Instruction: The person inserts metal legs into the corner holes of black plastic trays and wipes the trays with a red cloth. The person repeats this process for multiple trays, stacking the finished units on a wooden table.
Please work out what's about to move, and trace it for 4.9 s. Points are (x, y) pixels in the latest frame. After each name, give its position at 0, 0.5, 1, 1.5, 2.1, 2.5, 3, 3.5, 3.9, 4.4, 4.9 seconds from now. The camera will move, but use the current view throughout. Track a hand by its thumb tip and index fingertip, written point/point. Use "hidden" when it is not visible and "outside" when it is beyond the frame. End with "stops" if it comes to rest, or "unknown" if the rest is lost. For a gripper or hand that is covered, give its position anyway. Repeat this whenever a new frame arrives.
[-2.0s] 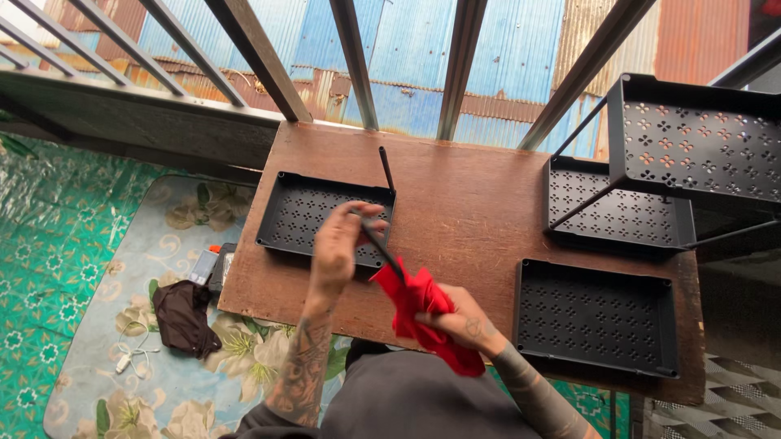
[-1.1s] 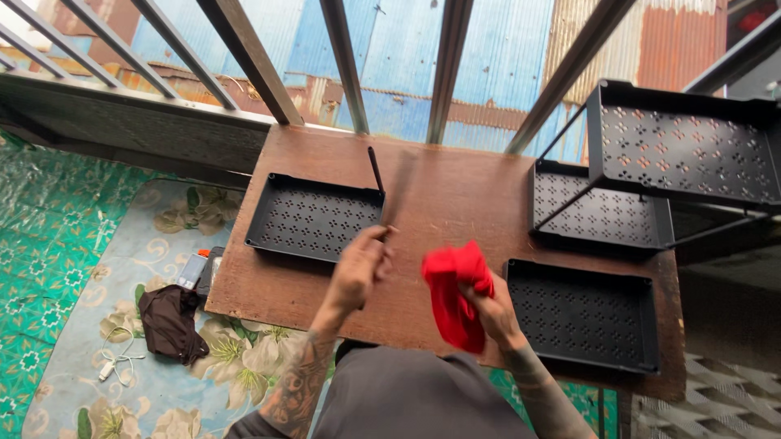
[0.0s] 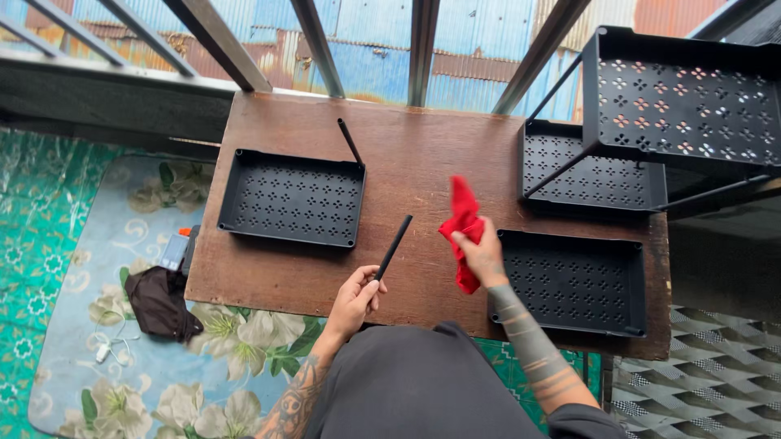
red cloth: (463, 232) (428, 247) (458, 250) stops
black metal leg rod: (392, 252) (374, 242) (362, 237) (310, 194) (261, 148) (234, 151) (210, 148) (185, 140) (175, 131) (190, 144) (198, 148)
left hand: (375, 284)/(382, 271) (366, 272)/(375, 263) (346, 268)/(353, 258) (259, 241)/(255, 230) (273, 189)/(269, 176) (268, 181)/(265, 172) (274, 182)/(274, 175) (269, 177)/(271, 170) (269, 176)/(271, 169) (270, 179)/(272, 171) (264, 175)/(266, 166)
right hand: (457, 234)/(472, 219) (416, 251)/(424, 232) (359, 260)/(356, 252) (315, 202)/(313, 195) (266, 156)/(267, 148) (244, 163)/(244, 152) (224, 162)/(225, 150) (200, 126)/(228, 145) (190, 120)/(225, 133) (204, 130)/(234, 149) (206, 133)/(236, 148)

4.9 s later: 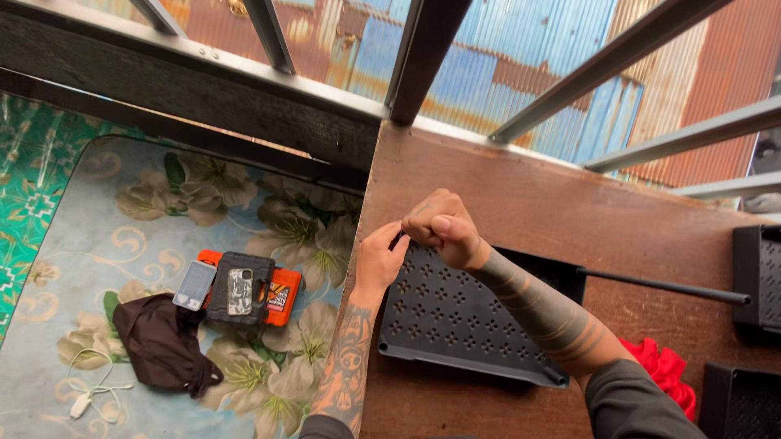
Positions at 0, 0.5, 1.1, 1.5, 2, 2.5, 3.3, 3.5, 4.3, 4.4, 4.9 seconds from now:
red cloth: (661, 373) (661, 373) (661, 373) (661, 373) (661, 373) (661, 373) (661, 373) (661, 373) (633, 421) (625, 402) (644, 399)
black metal leg rod: (408, 243) (409, 244) (426, 222) stops
black perforated plastic tray: (478, 311) (478, 311) (478, 311) (478, 311) (478, 311) (478, 311) (502, 323) (502, 325) (524, 321) stops
left hand: (407, 236)/(406, 220) (406, 239)/(404, 222) (454, 302)/(458, 286) (555, 281)/(567, 254) (551, 269)/(556, 259) (541, 281)/(555, 251) (419, 326)/(396, 286) (422, 330)/(400, 285) (549, 415)/(580, 395) (575, 413)/(607, 396) (680, 382)/(689, 358)
right hand: (436, 231)/(448, 243) (445, 231)/(437, 245) (538, 348)/(530, 328) (737, 308)/(665, 272) (680, 291)/(652, 305) (660, 317)/(626, 273) (562, 365)/(586, 338) (559, 368)/(585, 340) (599, 397)/(629, 383) (625, 405)/(650, 390) (779, 415)/outside

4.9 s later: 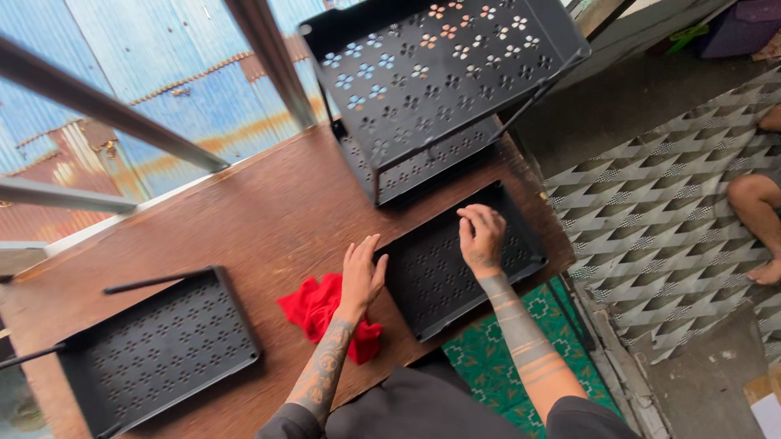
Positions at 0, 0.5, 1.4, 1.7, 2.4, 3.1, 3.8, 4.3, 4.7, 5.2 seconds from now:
red cloth: (320, 312) (320, 312) (320, 312) (320, 312) (355, 300) (224, 407) (209, 424) (247, 376) (231, 368) outside
black metal leg rod: hidden hidden (433, 194) (376, 256) (239, 320) (255, 350) (251, 363) (243, 397) (227, 391) hidden
left hand: (385, 258)/(376, 235) (404, 223)/(389, 212) (385, 229)/(374, 217) (341, 289)/(332, 283) (228, 383)/(232, 366) (217, 422)/(222, 411) (222, 426)/(235, 419) (219, 434)/(235, 425) outside/(208, 426) outside
right hand: (462, 219)/(460, 211) (488, 170)/(501, 156) (490, 167)/(498, 169) (423, 220)/(434, 221) (372, 298)/(376, 283) (268, 332)/(262, 310) (264, 355)/(267, 315) (282, 333)/(287, 291) (267, 331)/(275, 291) outside/(182, 425)

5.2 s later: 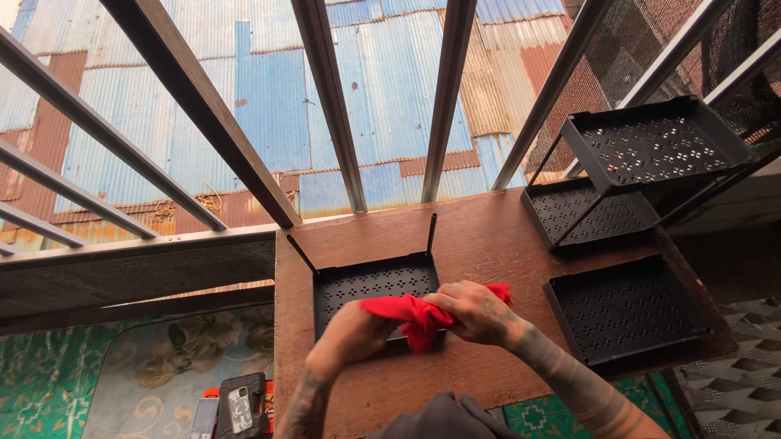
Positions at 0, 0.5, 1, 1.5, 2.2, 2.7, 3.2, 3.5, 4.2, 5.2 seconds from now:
red cloth: (417, 315) (436, 325) (426, 333) (417, 335) (412, 323) (404, 343) (429, 341) (437, 320) (457, 309) (467, 317)
black metal leg rod: hidden hidden hidden hidden (363, 265) (364, 267) (328, 291) (421, 286) (459, 297) (458, 325)
left hand: (400, 319)/(406, 311) (392, 331)/(390, 323) (397, 335)/(393, 330) (395, 335)/(392, 325) (392, 292)/(403, 279) (366, 275)/(384, 273) (315, 261)/(335, 271) (421, 302)/(432, 291) (450, 328)/(452, 306) (447, 327)/(457, 339)
right hand: (440, 321)/(429, 299) (447, 326)/(438, 315) (440, 338)/(437, 327) (430, 344)/(428, 330) (414, 323)/(413, 316) (411, 337)/(413, 335) (453, 352)/(448, 349) (436, 312)/(445, 285) (458, 295)/(454, 285) (477, 286)/(461, 283)

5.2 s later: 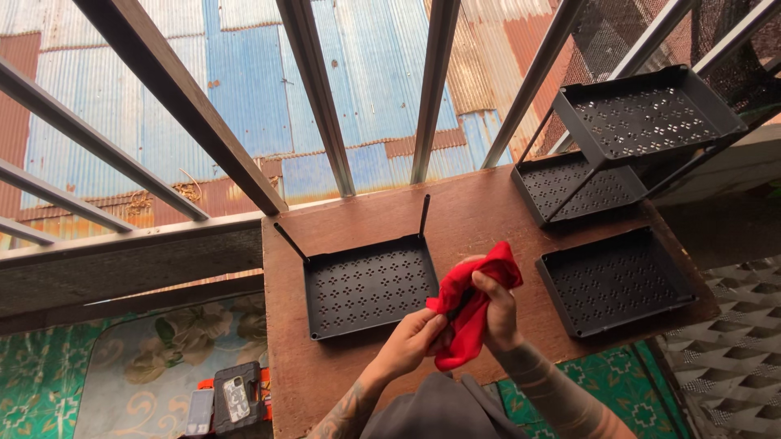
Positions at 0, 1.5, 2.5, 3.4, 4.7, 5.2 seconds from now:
red cloth: (467, 302) (479, 291) (478, 279) (432, 296) (485, 261) (475, 268)
black metal leg rod: (456, 310) (455, 301) (461, 283) (449, 250) (461, 283) (479, 272)
left hand: (445, 312)/(455, 324) (448, 315)/(449, 296) (441, 308)/(441, 303) (426, 290)/(435, 287) (451, 293)/(452, 291) (458, 294)/(452, 290)
right hand: (475, 271)/(459, 268) (485, 270)/(465, 261) (483, 260)/(468, 251) (464, 308)/(446, 264) (504, 241)/(489, 241) (506, 251)/(489, 243)

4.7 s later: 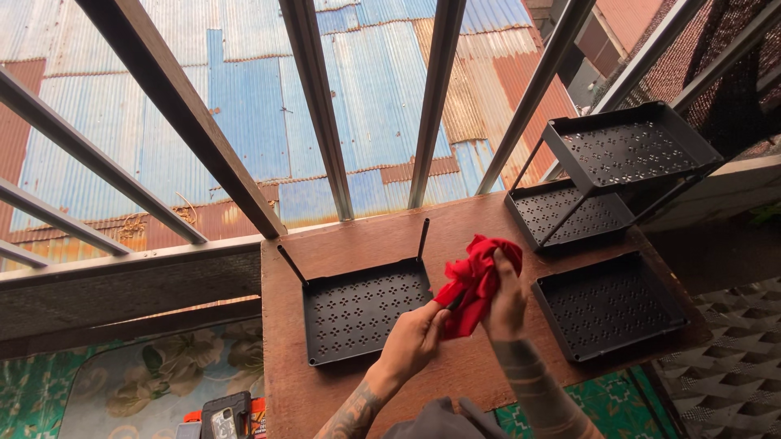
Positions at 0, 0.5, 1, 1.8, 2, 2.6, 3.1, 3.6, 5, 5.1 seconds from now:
red cloth: (476, 280) (467, 288) (452, 281) (409, 252) (393, 269) (401, 237) (384, 315) (384, 346) (407, 351) (408, 355)
black metal leg rod: (454, 302) (471, 292) (467, 261) (408, 280) (405, 245) (407, 269) (393, 317) (385, 336) (411, 346) (412, 343)
left hand: (445, 313)/(446, 311) (451, 313)/(445, 310) (439, 300)/(444, 309) (405, 293)/(414, 310) (396, 292)/(407, 304) (399, 292)/(413, 302) (339, 282)/(345, 270) (338, 284)/(342, 273) (376, 286)/(378, 275) (376, 284)/(381, 271)
right hand: (494, 261)/(479, 261) (496, 271)/(480, 264) (483, 252)/(468, 247) (419, 230)/(404, 231) (414, 227)/(402, 225) (409, 209)/(394, 213) (377, 306)/(373, 301) (369, 343)/(369, 337) (392, 341)/(394, 335) (398, 340)/(396, 334)

